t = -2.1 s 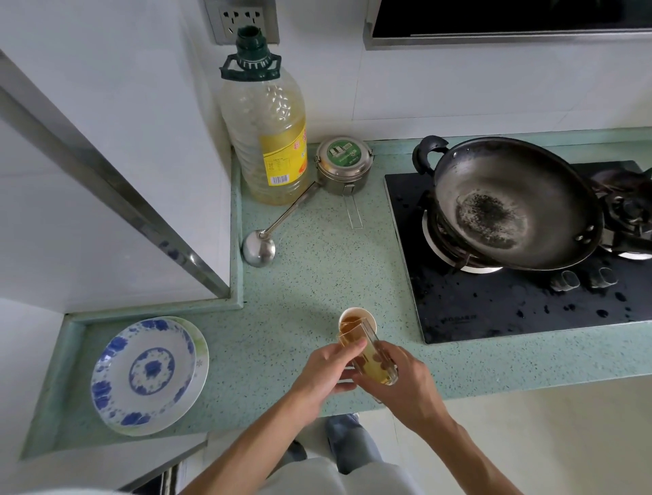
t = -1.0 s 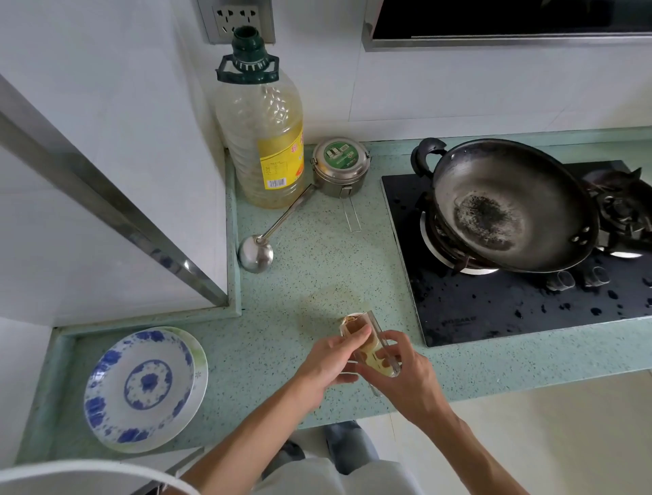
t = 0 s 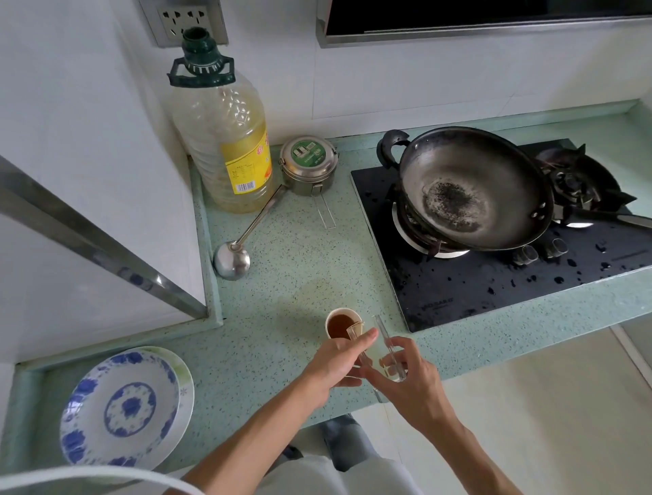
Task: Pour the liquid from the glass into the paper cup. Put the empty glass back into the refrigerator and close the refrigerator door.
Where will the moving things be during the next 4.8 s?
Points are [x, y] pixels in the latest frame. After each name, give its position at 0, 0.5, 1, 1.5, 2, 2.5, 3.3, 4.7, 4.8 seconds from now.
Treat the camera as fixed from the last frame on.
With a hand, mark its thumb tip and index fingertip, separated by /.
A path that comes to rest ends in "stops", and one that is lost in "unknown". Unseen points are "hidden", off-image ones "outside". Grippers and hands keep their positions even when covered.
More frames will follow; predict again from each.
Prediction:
clear drinking glass: [377, 351] [370, 356] [338, 353] [234, 358] [232, 369] [283, 414] outside hidden hidden
left hand: [380, 330]/[366, 358] [372, 336]/[366, 363] [352, 365]/[330, 354] [260, 373]/[227, 345] [254, 387]/[225, 356] [300, 439]/[277, 390] outside unknown
right hand: [365, 370]/[386, 340] [357, 374]/[381, 347] [325, 387]/[348, 342] [292, 381]/[303, 339] [294, 395]/[299, 366] [331, 446]/[330, 426] outside outside unknown

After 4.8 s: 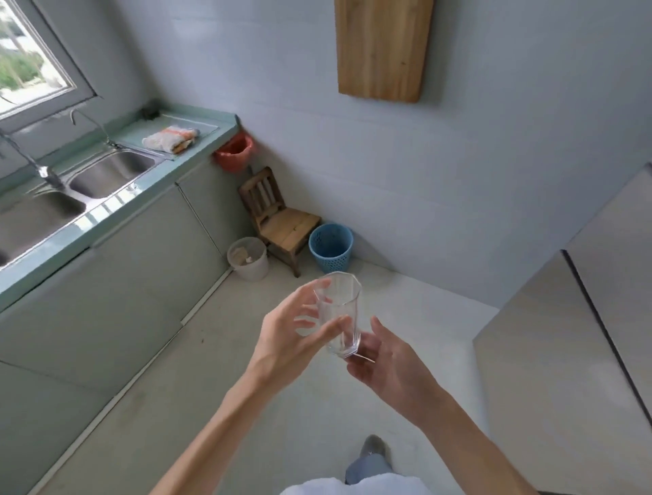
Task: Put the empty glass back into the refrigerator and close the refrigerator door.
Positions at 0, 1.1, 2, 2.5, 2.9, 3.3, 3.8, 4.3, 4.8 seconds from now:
clear drinking glass: [339, 313] [489, 138] [593, 97] [578, 62] outside outside outside hidden hidden
upper refrigerator door: [617, 265] [617, 265] outside outside hidden hidden hidden hidden hidden
left hand: [349, 321]/[333, 281] [486, 146]/[499, 120] [595, 94]/[616, 77] [577, 60]/[603, 41] outside outside outside unknown
right hand: [368, 319]/[338, 335] [502, 160]/[481, 169] outside [590, 86]/[597, 81] [608, 3]/outside outside outside unknown

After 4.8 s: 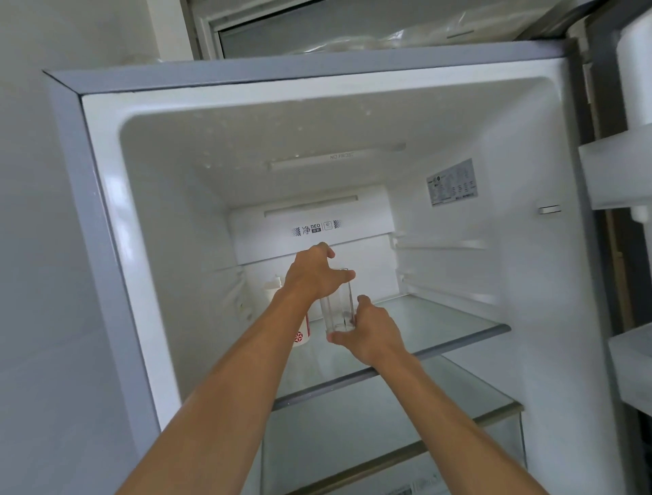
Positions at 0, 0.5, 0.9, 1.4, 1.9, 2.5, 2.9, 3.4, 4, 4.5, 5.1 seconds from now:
upper refrigerator door: [627, 245] [627, 245] [627, 245] [627, 245] [627, 245] hidden hidden outside [415, 387] hidden hidden
left hand: [354, 271]/[332, 257] [359, 277]/[334, 266] [346, 320]/[333, 289] outside unknown
right hand: [326, 333]/[354, 312] [334, 337]/[356, 321] [364, 347]/[379, 323] outside/[568, 491] unknown

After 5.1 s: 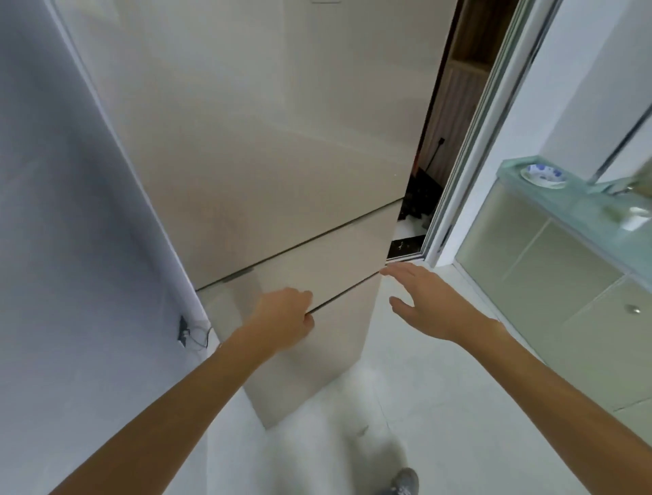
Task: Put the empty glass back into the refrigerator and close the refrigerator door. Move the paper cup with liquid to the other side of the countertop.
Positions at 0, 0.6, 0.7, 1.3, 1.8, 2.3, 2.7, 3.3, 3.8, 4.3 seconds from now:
small white paper cup: [635, 218] [635, 218] [635, 218] [635, 218] [635, 218] [635, 218] [635, 218] [637, 219] outside outside
left hand: [311, 310]/[305, 303] [532, 261]/[527, 252] [569, 260]/[569, 250] [627, 226]/[630, 222] [604, 186]/[608, 184] [624, 189]/[627, 189] [639, 191]/[641, 192] [636, 207]/[643, 208] outside outside
right hand: [390, 296]/[380, 267] [640, 295]/[640, 275] outside outside outside outside outside [630, 214]/outside outside outside

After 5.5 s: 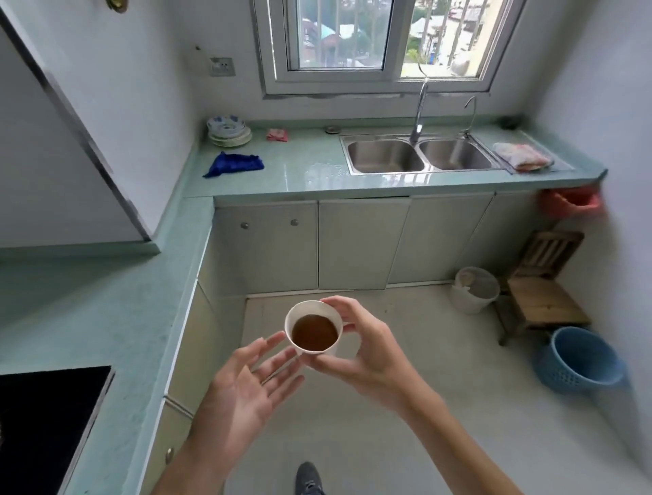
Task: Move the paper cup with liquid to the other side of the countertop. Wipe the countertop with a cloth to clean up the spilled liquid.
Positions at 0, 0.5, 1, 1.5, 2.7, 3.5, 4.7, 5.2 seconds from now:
small white paper cup: [314, 329] [314, 225] [317, 153] [303, 147] [283, 159] [285, 159] [285, 159] hidden
blue cloth: [234, 163] [234, 163] [234, 163] [234, 163] [234, 163] [240, 152] [231, 178] [178, 300]
left hand: [261, 345]/[285, 337] [279, 226]/[296, 228] [295, 149]/[305, 156] [286, 135]/[294, 140] [252, 154]/[252, 152] [236, 140]/[237, 132] [218, 152]/[225, 153] [164, 283]/[165, 284]
right hand: [302, 355]/[319, 304] [304, 227]/[316, 204] [313, 149]/[320, 136] [297, 142]/[305, 133] [272, 149]/[281, 141] [244, 138]/[241, 137] [240, 149]/[229, 144] [194, 259]/[171, 258]

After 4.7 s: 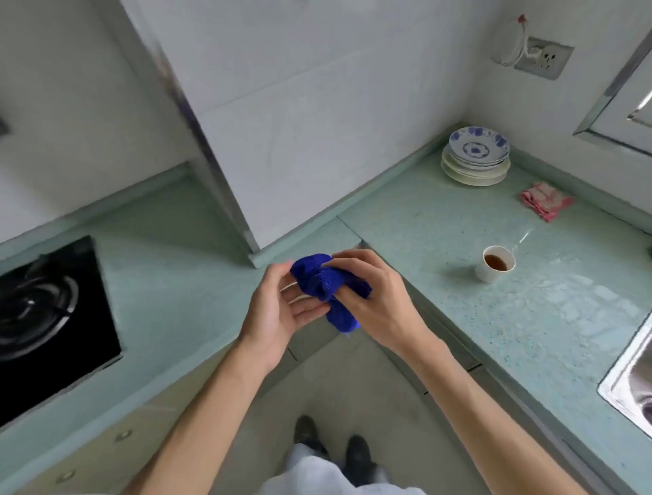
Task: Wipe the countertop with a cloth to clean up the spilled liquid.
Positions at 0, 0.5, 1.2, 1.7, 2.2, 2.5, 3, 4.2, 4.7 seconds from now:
blue cloth: [329, 286] [61, 441] outside outside outside outside outside outside outside
left hand: [297, 270]/[320, 269] outside outside outside outside outside outside outside outside
right hand: [335, 285]/[325, 267] outside outside outside outside outside outside outside outside

